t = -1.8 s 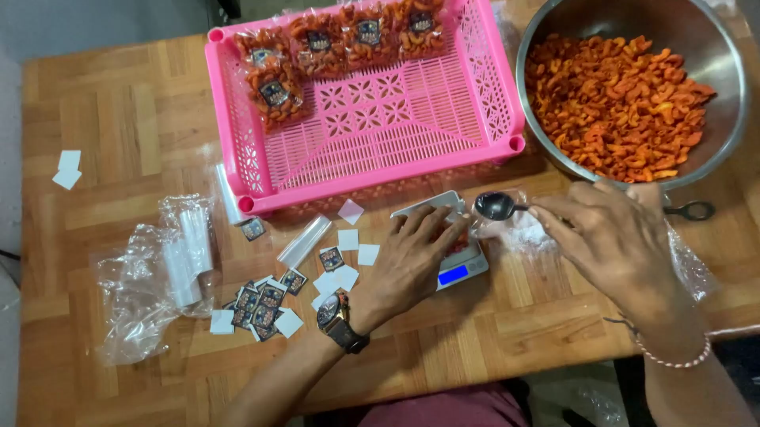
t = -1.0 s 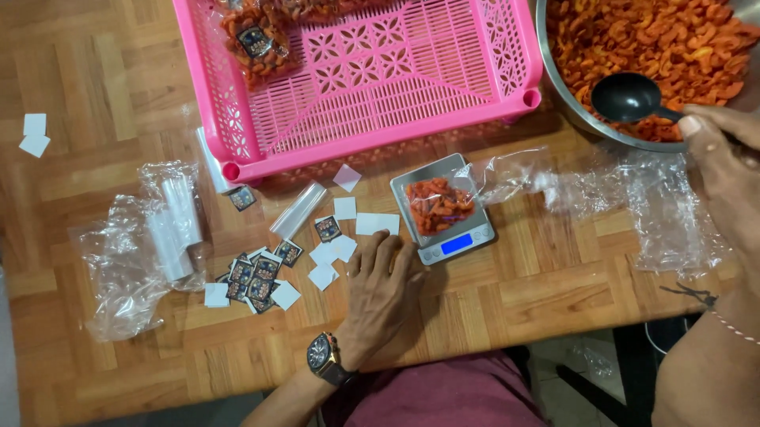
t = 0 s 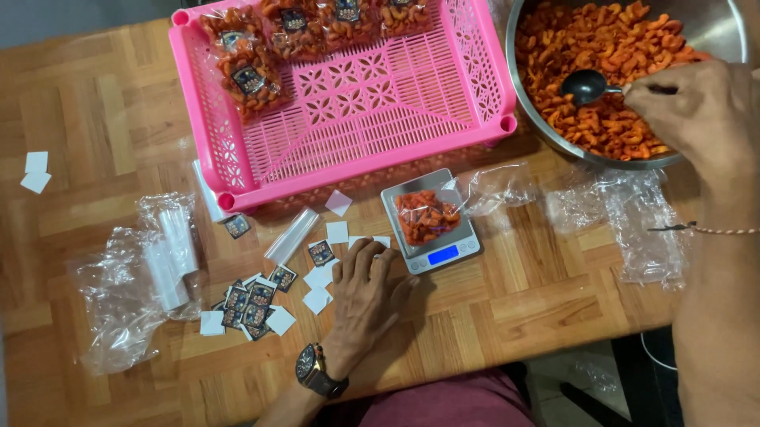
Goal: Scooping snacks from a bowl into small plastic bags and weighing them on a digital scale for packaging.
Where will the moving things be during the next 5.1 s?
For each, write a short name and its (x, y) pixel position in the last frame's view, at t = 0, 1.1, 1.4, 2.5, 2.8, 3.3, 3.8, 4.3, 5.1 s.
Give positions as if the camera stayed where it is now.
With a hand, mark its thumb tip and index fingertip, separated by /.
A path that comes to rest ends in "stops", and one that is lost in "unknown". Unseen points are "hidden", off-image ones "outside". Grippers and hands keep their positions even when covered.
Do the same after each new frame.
black long-handled spoon: (617, 90) (583, 92) (574, 87) (642, 132) (626, 171) (604, 193) (557, 195) (520, 194) (519, 191)
clear plastic bag of orange snacks: (431, 213) (431, 213) (431, 213) (431, 213) (429, 199) (414, 199) (412, 200) (497, 204) (477, 195)
left hand: (416, 279)/(395, 253) (410, 268)/(390, 243) (413, 266)/(394, 241) (529, 176)/(523, 186) (528, 176)/(517, 189) (500, 170)/(519, 161) (495, 168)/(515, 160) (483, 181)/(499, 172) (468, 191)/(476, 159)
right hand: (646, 86)/(643, 110) (603, 90)/(596, 95) (589, 88)/(579, 95) (662, 133)/(667, 133) (643, 177)/(640, 170) (626, 204)/(617, 193) (571, 201)/(560, 189) (515, 199)/(506, 192) (520, 196)/(506, 192)

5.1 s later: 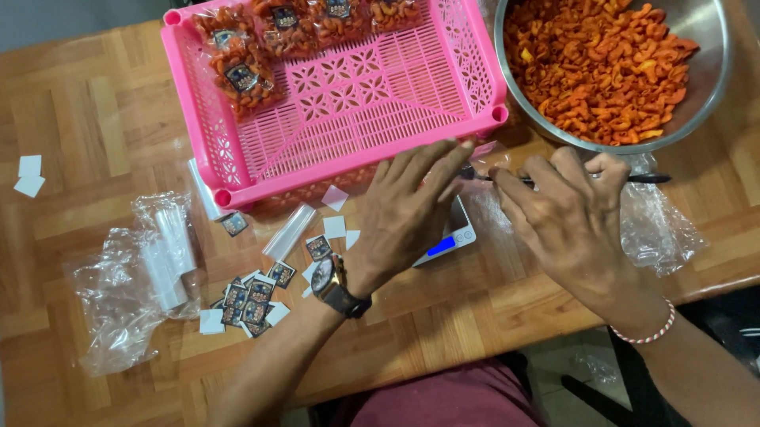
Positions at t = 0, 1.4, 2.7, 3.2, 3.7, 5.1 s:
black long-handled spoon: (511, 178) (630, 130) (501, 177) (509, 181) (602, 183) hidden
clear plastic bag of orange snacks: (469, 180) (429, 192) (447, 191) (443, 193) (427, 193) (427, 193)
left hand: (461, 179)/(467, 146) (421, 184)/(418, 150) (433, 210)/(438, 180) (433, 214)/(436, 182) (417, 203)/(413, 172) (460, 190)/(454, 151)
right hand: (512, 183)/(498, 178) (650, 142)/(651, 131) (505, 182)/(508, 178) (524, 191)/(515, 184) (621, 189)/(621, 182) unknown

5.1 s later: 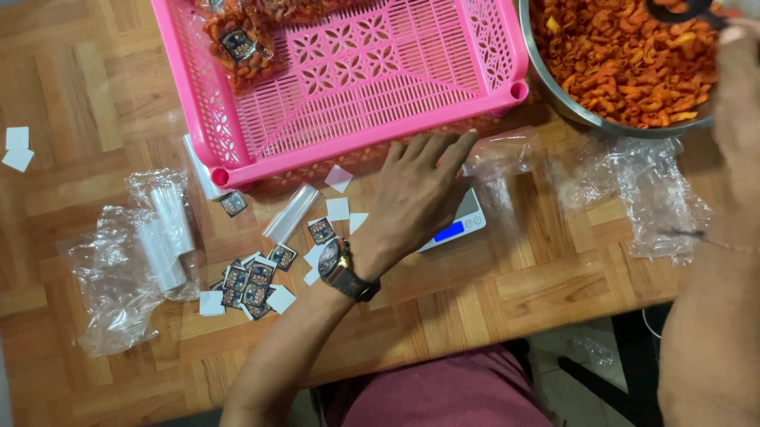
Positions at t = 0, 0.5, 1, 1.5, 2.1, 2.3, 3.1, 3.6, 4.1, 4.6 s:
clear plastic bag of orange snacks: (481, 160) (484, 164) (468, 173) (468, 184) (419, 44) (416, 32) (442, 25) (429, 32) (439, 37) (450, 40)
left hand: (475, 176)/(472, 134) (464, 152)/(465, 162) (454, 168)/(446, 168) (468, 233)/(472, 156) (450, 121)/(418, 59) (438, 101)/(412, 57) (438, 100)/(409, 46) (448, 86)/(424, 48) (462, 81)/(453, 43) (459, 80)/(451, 35)

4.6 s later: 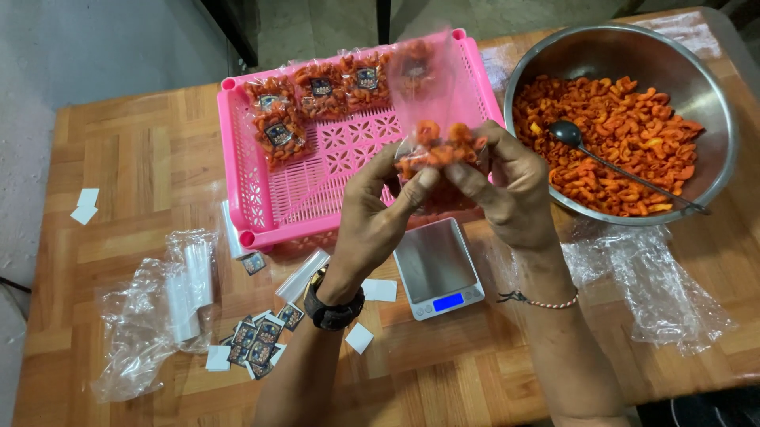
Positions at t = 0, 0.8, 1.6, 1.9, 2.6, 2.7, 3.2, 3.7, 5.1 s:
clear plastic bag of orange snacks: (439, 145) (465, 150) (465, 143) (451, 137) (443, 141) (442, 141) (460, 150) (453, 155) (471, 174)
left hand: (446, 174)/(440, 142) (456, 200)/(438, 134) (440, 195)/(430, 142) (431, 187)/(427, 154) (423, 162)/(423, 134) (420, 163)/(420, 135) (438, 168)/(443, 149) (443, 174)/(435, 150) (454, 185)/(454, 165)
right hand: (444, 171)/(450, 147) (465, 155)/(471, 141) (450, 183)/(448, 157) (455, 179)/(453, 143) (445, 176)/(447, 153) (445, 178)/(446, 151) (453, 172)/(464, 135) (481, 151)/(480, 143) (493, 115)/(505, 98)

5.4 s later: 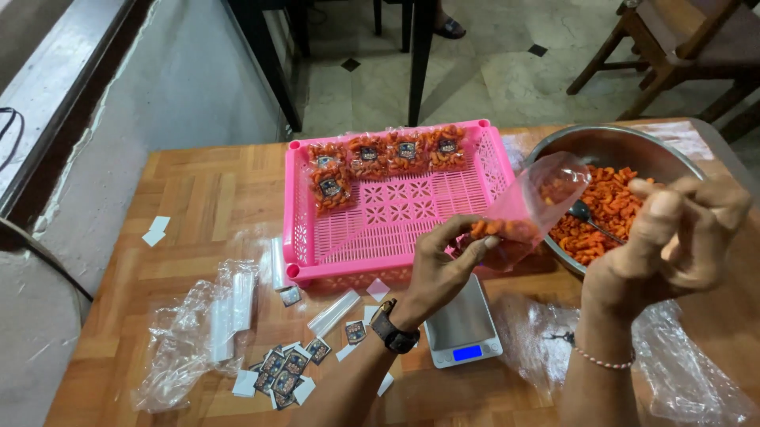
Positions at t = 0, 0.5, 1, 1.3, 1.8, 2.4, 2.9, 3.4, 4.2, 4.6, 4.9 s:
clear plastic bag of orange snacks: (511, 225) (494, 220) (478, 214) (490, 221) (504, 229) (503, 250) (504, 252) (488, 243) (481, 239) (480, 236) (477, 234)
left hand: (490, 241)/(489, 226) (474, 234)/(473, 218) (464, 225)/(464, 208) (484, 230)/(477, 216) (483, 239)/(483, 222) (488, 246)/(490, 238) (492, 246)/(494, 235) (477, 231)/(472, 215) (472, 223)/(464, 215) stops
right hand: (660, 200)/(639, 189) (636, 192)/(612, 210) (591, 195)/(573, 172) (532, 183)/(539, 170) (593, 205)/(612, 176) (549, 226)/(529, 192) (506, 220)/(509, 188) (474, 238)/(472, 219) (522, 238)/(482, 215) (544, 227)/(486, 208) (531, 232)/(482, 213)

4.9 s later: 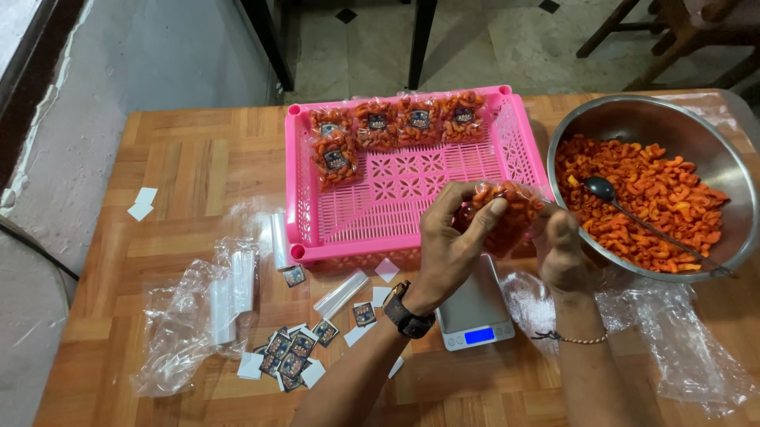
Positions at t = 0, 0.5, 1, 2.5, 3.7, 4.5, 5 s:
clear plastic bag of orange snacks: (503, 216) (518, 190) (518, 187) (528, 201) (542, 192) (528, 192) (523, 193)
left hand: (501, 202)/(490, 192) (513, 211)/(491, 164) (509, 217)/(498, 176) (511, 217)/(500, 195) (328, 310)/(324, 306) (343, 320)/(351, 316) (350, 316)/(357, 315)
right hand: (563, 215)/(506, 191) (514, 210)/(507, 195) (513, 212)/(511, 186) (517, 218)/(517, 197) (530, 197)/(541, 162) (514, 199)/(528, 153) (511, 198)/(522, 163)

